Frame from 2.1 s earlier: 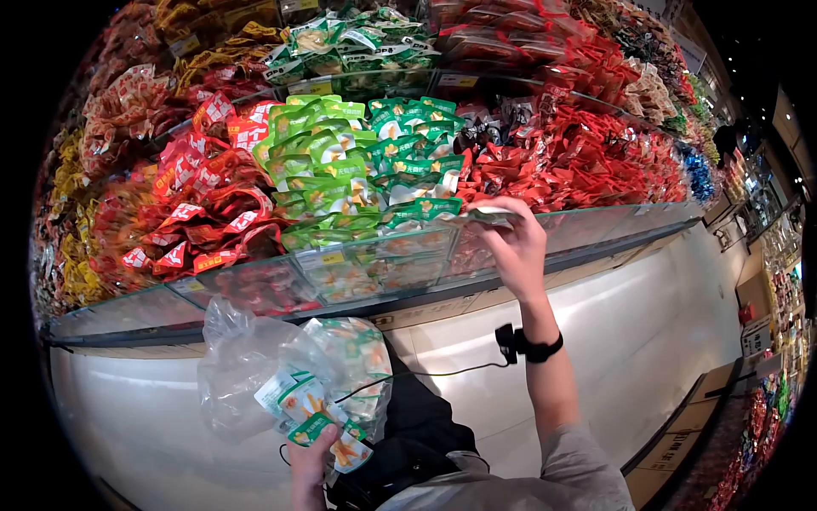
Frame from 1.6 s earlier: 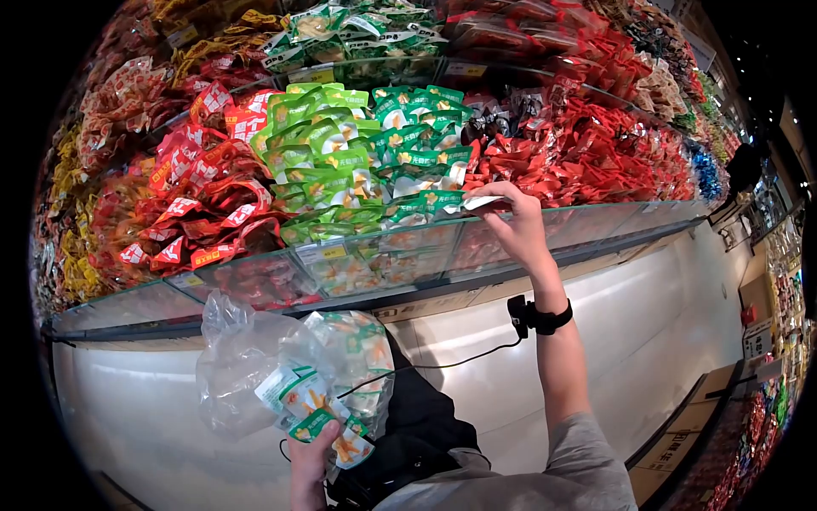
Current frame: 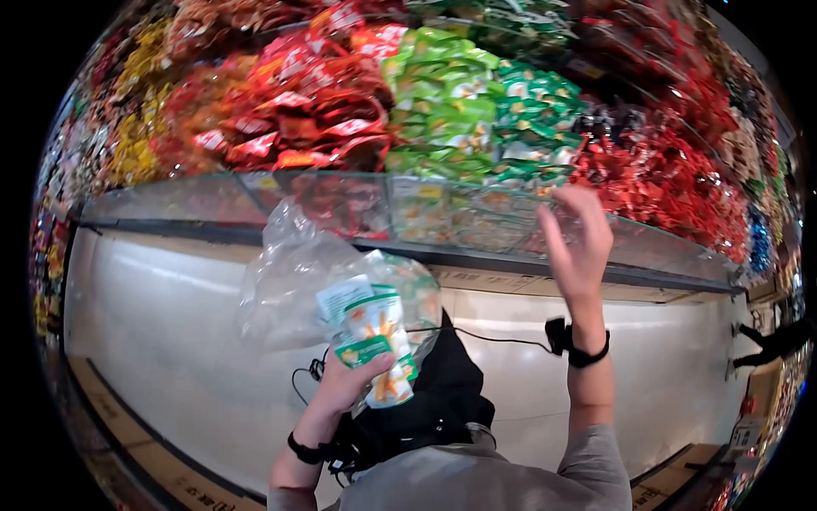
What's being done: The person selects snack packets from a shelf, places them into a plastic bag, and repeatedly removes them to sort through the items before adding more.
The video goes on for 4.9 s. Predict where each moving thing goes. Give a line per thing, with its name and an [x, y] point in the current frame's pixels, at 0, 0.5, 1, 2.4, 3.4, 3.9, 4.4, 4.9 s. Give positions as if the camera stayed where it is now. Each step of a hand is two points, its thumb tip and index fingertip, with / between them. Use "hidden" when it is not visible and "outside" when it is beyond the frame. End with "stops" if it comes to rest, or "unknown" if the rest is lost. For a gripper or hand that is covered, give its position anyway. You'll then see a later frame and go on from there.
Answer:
green and white snack packet: hidden [403, 317] [410, 320] [514, 74] hidden hidden hidden hidden
green and white snack packet: hidden hidden hidden hidden [404, 305] [376, 312] [377, 284] [604, 52]
green and white snack packet: [377, 364] [377, 365] [381, 357] [334, 332] [386, 355] [346, 332] [374, 343] [366, 333]
left hand: [392, 359]/[386, 332] [389, 349]/[383, 328] [400, 349]/[390, 321] [351, 335]/[348, 328] [417, 350]/[411, 326] [356, 318]/[366, 305] [362, 312]/[356, 288] [372, 319]/[370, 304]
right hand: [538, 219]/[554, 191] [415, 311]/[425, 315] [406, 348]/[405, 311] [532, 72]/[522, 62] [404, 281]/[398, 276] [415, 350]/[400, 335] [405, 328]/[399, 303] [620, 58]/[625, 42]

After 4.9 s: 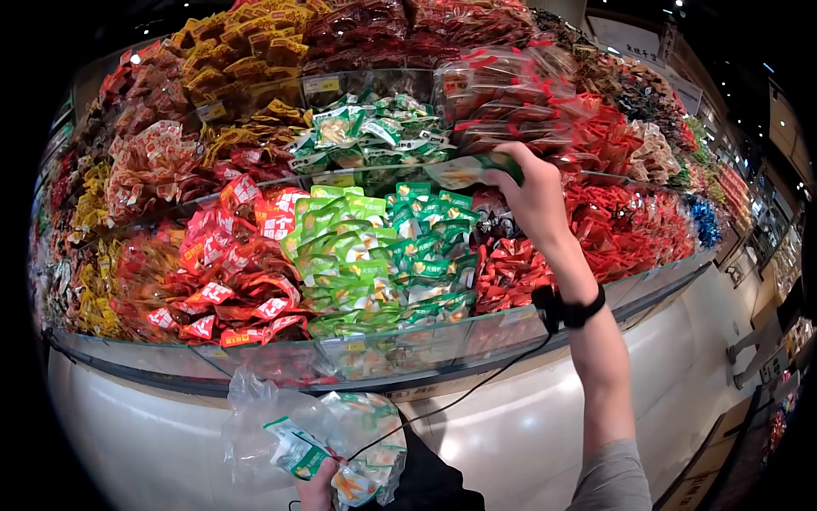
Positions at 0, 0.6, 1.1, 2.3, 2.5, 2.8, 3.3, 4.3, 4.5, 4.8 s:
green and white snack packet: [470, 170] [437, 181] [438, 198] hidden hidden hidden hidden hidden hidden hidden
green and white snack packet: hidden hidden hidden [359, 436] [355, 418] [355, 463] [375, 471] [403, 180] [403, 190] [404, 193]
green and white snack packet: [334, 475] [331, 469] [337, 469] [356, 485] [345, 484] [327, 474] [341, 481] [339, 482] [337, 478] [340, 476]
left hand: [336, 465]/[331, 452] [338, 461]/[334, 452] [345, 462]/[340, 454] [375, 483]/[367, 464] [360, 479]/[354, 458] [335, 467]/[333, 451] [370, 484]/[355, 466] [355, 478]/[339, 465] stops
right hand: [488, 168]/[488, 148] [449, 182]/[444, 171] [442, 192]/[440, 188] [358, 436]/[352, 429] [383, 409]/[372, 398] [380, 490]/[363, 490] [384, 477]/[361, 445] [407, 167]/[400, 148] [411, 181]/[404, 164] [415, 186]/[406, 169]

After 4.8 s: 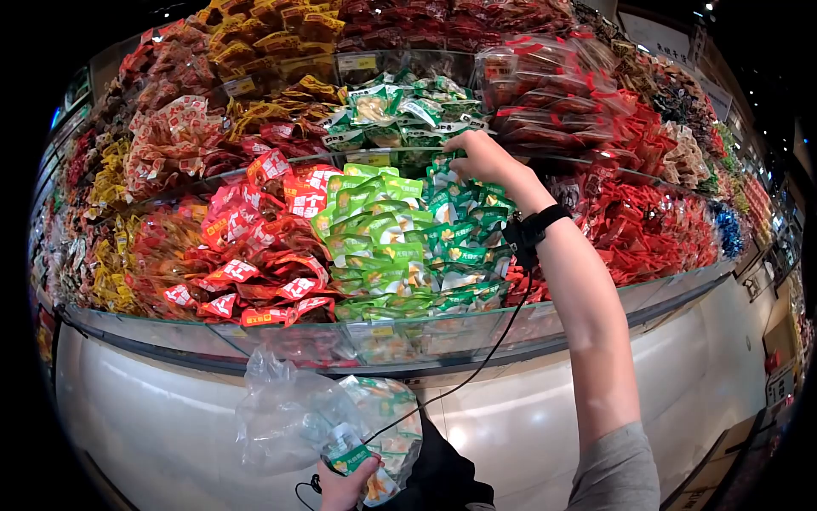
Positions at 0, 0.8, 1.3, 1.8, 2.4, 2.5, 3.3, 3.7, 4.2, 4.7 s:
green and white snack packet: [356, 461] [358, 459] [363, 464] [376, 464] [399, 412] [442, 355] [476, 158] [477, 157] [476, 163] [485, 188]
left hand: [373, 461]/[359, 447] [376, 457]/[357, 443] [376, 461]/[362, 444] [384, 466]/[381, 440] [342, 451]/[336, 439] [341, 451]/[337, 441] [344, 451]/[336, 441] [343, 446]/[343, 441] stops
right hand: [454, 167]/[446, 150] [448, 159]/[441, 147] [453, 180]/[445, 165] [403, 460]/[397, 428] [408, 429]/[413, 403] [440, 385]/[446, 338] [484, 152]/[487, 143] [492, 150]/[496, 146] [491, 168]/[493, 156] [495, 189]/[480, 183]

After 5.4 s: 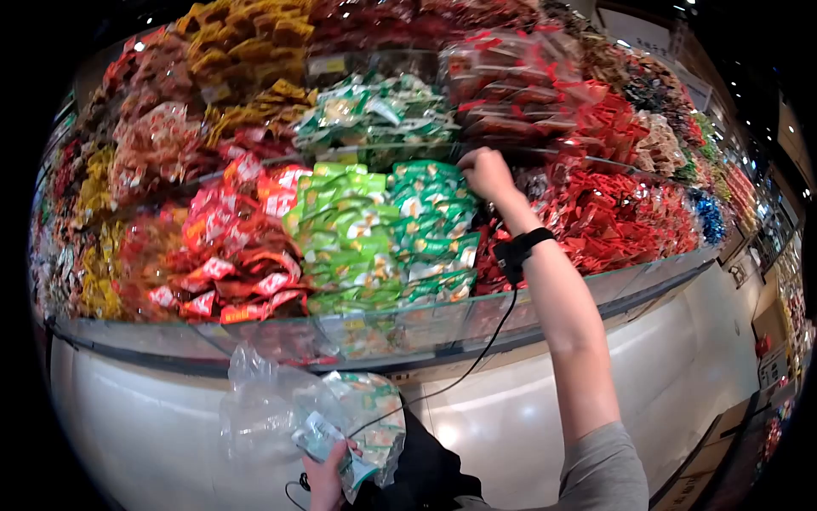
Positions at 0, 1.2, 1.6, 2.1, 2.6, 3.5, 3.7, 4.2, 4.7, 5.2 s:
green and white snack packet: [329, 445] [335, 435] [336, 435] [439, 171] [425, 186] [431, 172] [425, 187] [432, 191] hidden hidden
green and white snack packet: hidden [308, 454] [318, 460] [317, 456] [311, 453] [315, 450] [313, 451] [316, 452] [314, 460] [330, 433]
left hand: [337, 438]/[334, 432] [338, 453]/[332, 439] [346, 454]/[336, 446] [340, 450]/[337, 450] [333, 448]/[329, 449] [338, 446]/[338, 449] [335, 448]/[335, 449] [339, 447]/[339, 449] [320, 464]/[325, 436] [300, 443]/[302, 425]
right hand: [468, 172]/[458, 165] [378, 463]/[361, 452] [369, 448]/[365, 439] [456, 155]/[450, 146] [435, 176]/[436, 174] [442, 153]/[447, 151] [433, 172]/[437, 169] [438, 209]/[432, 188] [423, 200]/[417, 183] [348, 435]/[341, 421]

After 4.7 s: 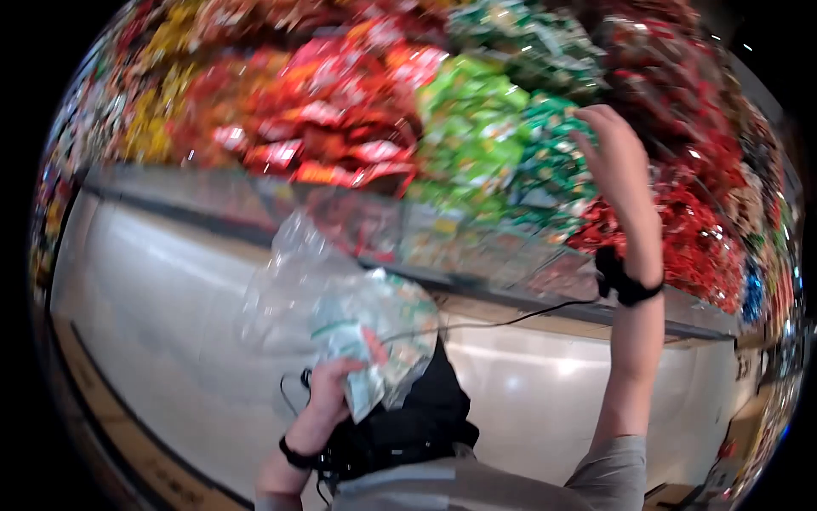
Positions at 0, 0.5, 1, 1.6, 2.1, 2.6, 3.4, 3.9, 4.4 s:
clear plastic bag of snacks: [325, 296] [325, 296] [325, 296] [325, 296] [325, 296] [325, 296] [337, 314] [325, 328] [328, 322]
green and white snack packet: [351, 360] [386, 334] [397, 326] [621, 117] [571, 97] [547, 111] hidden hidden hidden
left hand: [358, 367]/[372, 337] [349, 337]/[354, 317] [368, 344]/[368, 335] [375, 354]/[377, 349] [377, 353]/[378, 350] [371, 350]/[371, 349] [295, 351]/[293, 344] [312, 372]/[312, 365] [299, 355]/[297, 350]
right hand: [579, 133]/[578, 116] [405, 342]/[400, 324] [428, 345]/[425, 317] [642, 133]/[642, 118] [585, 99]/[584, 86] [564, 118]/[559, 109] [368, 349]/[354, 337] [360, 295]/[353, 273] [362, 318]/[348, 286]

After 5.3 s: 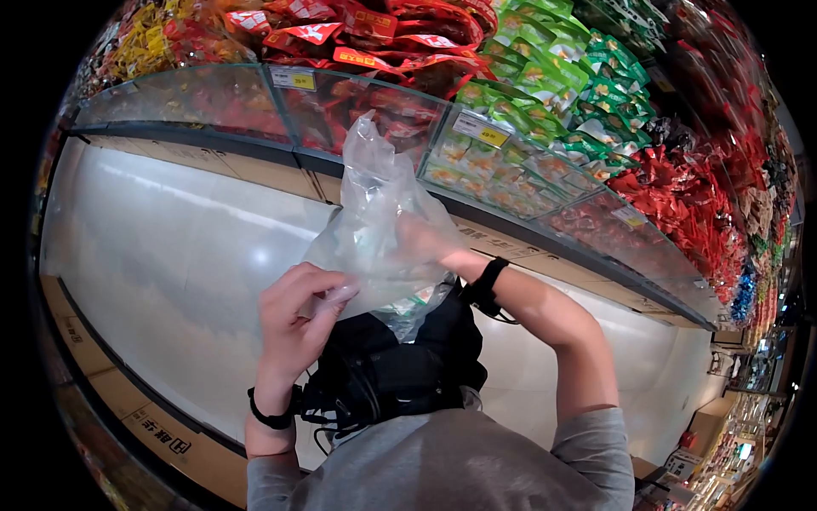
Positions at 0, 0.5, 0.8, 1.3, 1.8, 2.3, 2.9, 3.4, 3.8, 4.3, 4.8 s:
clear plastic bag of snacks: [380, 236] [393, 231] [391, 226] [391, 231] [389, 231] [373, 227] [375, 229] [365, 226] [339, 218] stops
bunch of green and white snack packets: hidden hidden hidden hidden hidden [369, 250] [367, 249] [365, 264] [461, 258] [374, 242] [357, 240]
left hand: [337, 296]/[341, 282] [338, 292]/[335, 284] [337, 291]/[335, 285] [326, 288]/[326, 282] [334, 291]/[329, 284] [310, 275]/[305, 267] [315, 254]/[302, 233] [295, 243]/[285, 226] [320, 276]/[270, 234] [441, 348]/[378, 230] [357, 267]/[394, 257]
right hand: [378, 254]/[389, 236] [354, 269]/[370, 236] [343, 269]/[356, 237] [324, 276]/[334, 228] [368, 260]/[365, 239] [386, 268]/[375, 241] [388, 285]/[377, 263] [400, 288]/[388, 264] [443, 293]/[462, 264] [392, 313]/[402, 249] [383, 332]/[371, 259]

